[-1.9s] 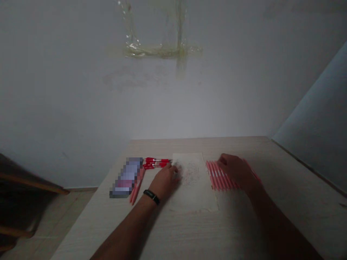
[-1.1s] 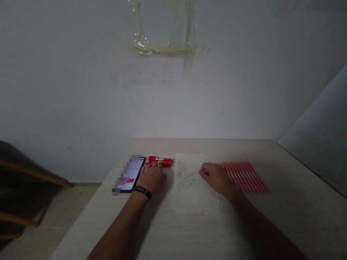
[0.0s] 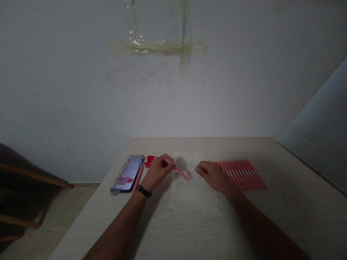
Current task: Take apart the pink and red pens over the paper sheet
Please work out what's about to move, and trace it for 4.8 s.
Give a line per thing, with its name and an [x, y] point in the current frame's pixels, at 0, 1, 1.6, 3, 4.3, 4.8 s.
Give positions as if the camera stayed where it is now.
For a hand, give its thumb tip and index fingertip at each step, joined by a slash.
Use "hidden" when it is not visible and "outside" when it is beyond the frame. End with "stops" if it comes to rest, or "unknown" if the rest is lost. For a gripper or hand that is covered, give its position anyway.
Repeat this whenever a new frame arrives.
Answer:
pink pen barrel: [183, 176] [193, 170] [193, 169] [192, 174] [203, 170] [202, 172]
pink pen cap: [170, 164] [182, 173] [183, 169] [183, 174] [181, 168] [183, 170]
left hand: [176, 164]/[173, 166] [185, 172]/[185, 177] [184, 170]/[184, 171] [186, 174]/[186, 175] [184, 168]/[181, 168] [187, 173]/[185, 170]
right hand: [197, 169]/[199, 174] [195, 170]/[196, 175] [197, 169]/[196, 167] [193, 175]/[191, 177] [204, 170]/[199, 167] [201, 173]/[196, 170]

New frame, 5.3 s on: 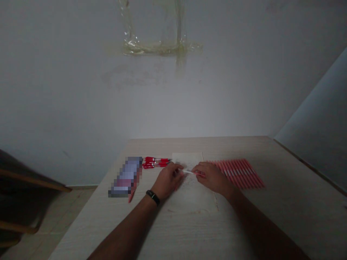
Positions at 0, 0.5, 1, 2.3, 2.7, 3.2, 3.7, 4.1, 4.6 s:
pink pen barrel: [200, 175] [197, 175] [194, 175] [203, 166] [206, 164] [200, 172] stops
left hand: [184, 174]/[184, 170] [184, 180]/[187, 180] [189, 180]/[190, 181] [183, 178]/[185, 179] [183, 177]/[184, 178] stops
right hand: [199, 175]/[192, 175] [196, 177]/[193, 177] [195, 177]/[191, 177] [203, 167]/[200, 167] [205, 165]/[202, 164] [198, 173]/[197, 172] [197, 171]/[198, 170] [197, 170]/[197, 171] [207, 163]/[207, 165]

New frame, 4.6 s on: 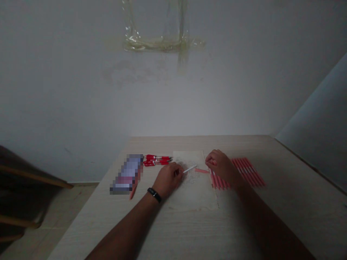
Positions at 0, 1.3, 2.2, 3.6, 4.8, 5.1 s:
white pen refill: [190, 169] [192, 175] [191, 180] stops
left hand: [181, 174]/[183, 176] [186, 179]/[188, 179] [182, 176]/[182, 171] [187, 170]/[185, 164] [185, 172]/[185, 168] [186, 173]/[186, 167]
right hand: [208, 162]/[208, 164] [194, 177]/[193, 176] [201, 178]/[200, 179] [189, 175]/[191, 174] [195, 173]/[197, 174] [194, 169]/[193, 171]

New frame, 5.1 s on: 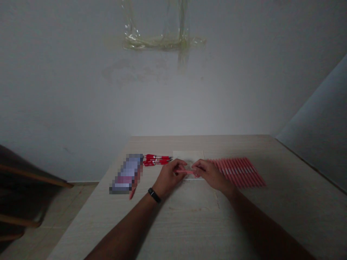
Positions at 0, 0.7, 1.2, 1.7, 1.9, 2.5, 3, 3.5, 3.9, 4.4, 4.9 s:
left hand: [186, 173]/[187, 166] [186, 168]/[184, 164] [182, 170]/[180, 167] [184, 169]/[182, 165] [183, 170]/[183, 166] [186, 172]/[188, 166] [184, 172]/[185, 166] [182, 175]/[185, 168] [183, 172]/[184, 166] [174, 160]/[171, 169] [172, 162]/[176, 162]
right hand: [194, 169]/[193, 171] [190, 176]/[191, 173] [192, 171]/[190, 169] [189, 172]/[187, 172] [196, 167]/[194, 167] [203, 164]/[200, 165] [207, 167]/[207, 167] [206, 168]/[206, 170] [207, 164]/[207, 165] [214, 157]/[214, 159] [214, 157]/[214, 160]

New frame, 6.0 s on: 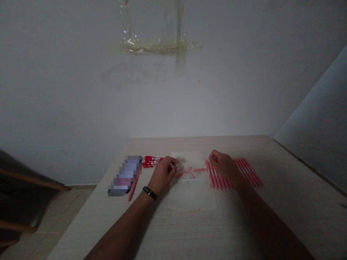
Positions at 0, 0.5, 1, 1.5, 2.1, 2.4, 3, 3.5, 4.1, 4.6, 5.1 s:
pink pen tip section: [192, 174] [192, 174] [192, 174] [193, 174] [192, 171] [192, 169] [192, 171] [190, 173] [192, 168] [193, 166] [193, 165]
left hand: [175, 168]/[178, 165] [175, 168]/[178, 165] [186, 173]/[189, 171] [189, 172]/[189, 173] [186, 172]/[187, 173] [185, 173]/[186, 173] [184, 174]/[186, 174] [188, 175]/[185, 176] [181, 173]/[183, 170] [181, 174]/[185, 168] [182, 173]/[187, 169]
right hand: [212, 159]/[212, 162] [212, 159]/[212, 162] [197, 171]/[198, 173] [194, 177]/[194, 177] [194, 173]/[192, 173] [194, 173]/[191, 173] [192, 172]/[190, 172] [189, 174]/[188, 173] [196, 169]/[195, 170] [199, 166]/[198, 167] [200, 165]/[199, 166]

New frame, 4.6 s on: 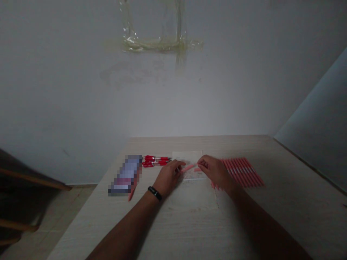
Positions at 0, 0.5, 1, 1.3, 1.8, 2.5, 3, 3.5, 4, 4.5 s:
white pen refill: [193, 179] [193, 179] [193, 179] [193, 179] [193, 179] [194, 179] [190, 168] stops
pink pen tip section: [194, 165] [194, 165] [188, 161] [188, 159] [187, 166] hidden hidden hidden hidden hidden
left hand: [181, 173]/[186, 167] [182, 173]/[188, 169] [183, 172]/[184, 170] [182, 171]/[183, 168] [183, 173]/[183, 172] [185, 178]/[192, 178] [184, 171]/[185, 171] stops
right hand: [200, 166]/[199, 166] [201, 165]/[200, 165] [202, 165]/[197, 163] [201, 171]/[203, 173] [202, 172]/[204, 175] [203, 167]/[198, 166] [205, 164]/[200, 161] [205, 166]/[199, 163] [201, 170]/[195, 167] [203, 175]/[197, 165]

